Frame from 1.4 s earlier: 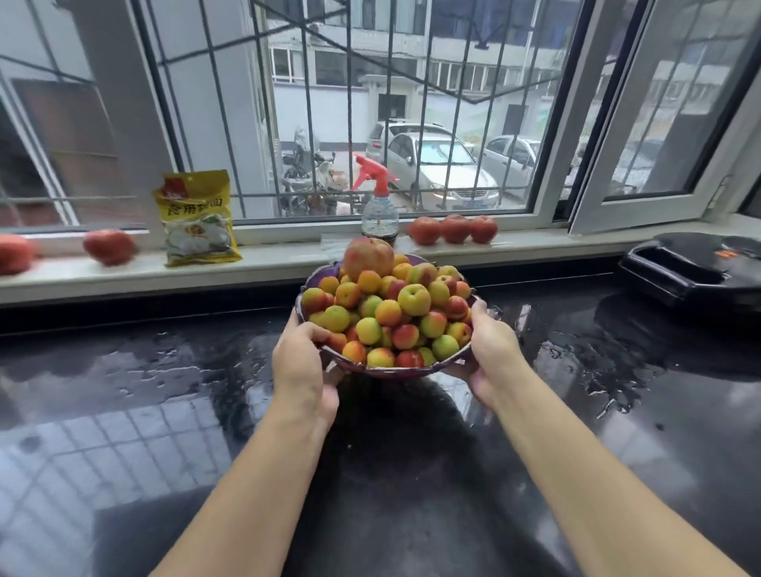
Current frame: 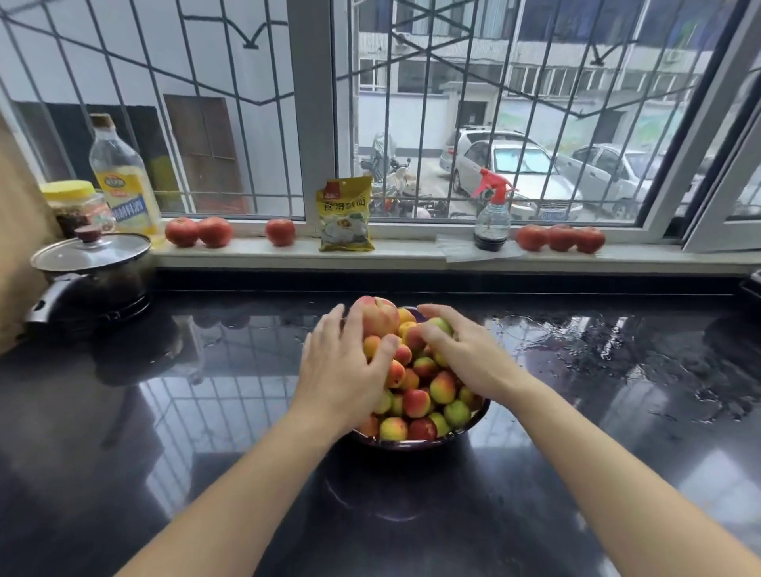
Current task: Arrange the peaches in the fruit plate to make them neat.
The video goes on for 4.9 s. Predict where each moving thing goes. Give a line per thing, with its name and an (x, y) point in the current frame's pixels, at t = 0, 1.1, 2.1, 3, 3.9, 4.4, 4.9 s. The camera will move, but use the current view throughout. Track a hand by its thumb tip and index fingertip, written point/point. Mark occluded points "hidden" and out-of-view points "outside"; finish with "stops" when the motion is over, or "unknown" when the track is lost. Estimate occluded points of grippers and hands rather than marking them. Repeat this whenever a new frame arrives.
left hand: (387, 333)/(358, 298) (400, 360)/(400, 340) (367, 329)/(334, 308) (380, 379)/(381, 337) (365, 350)/(337, 319) (354, 340)/(333, 318) (363, 396)/(362, 347)
right hand: (420, 328)/(415, 313) (428, 300)/(416, 298) (424, 308)/(416, 298) (431, 349)/(417, 323) (423, 328)/(419, 310) (443, 337)/(448, 313) (398, 377)/(398, 348)

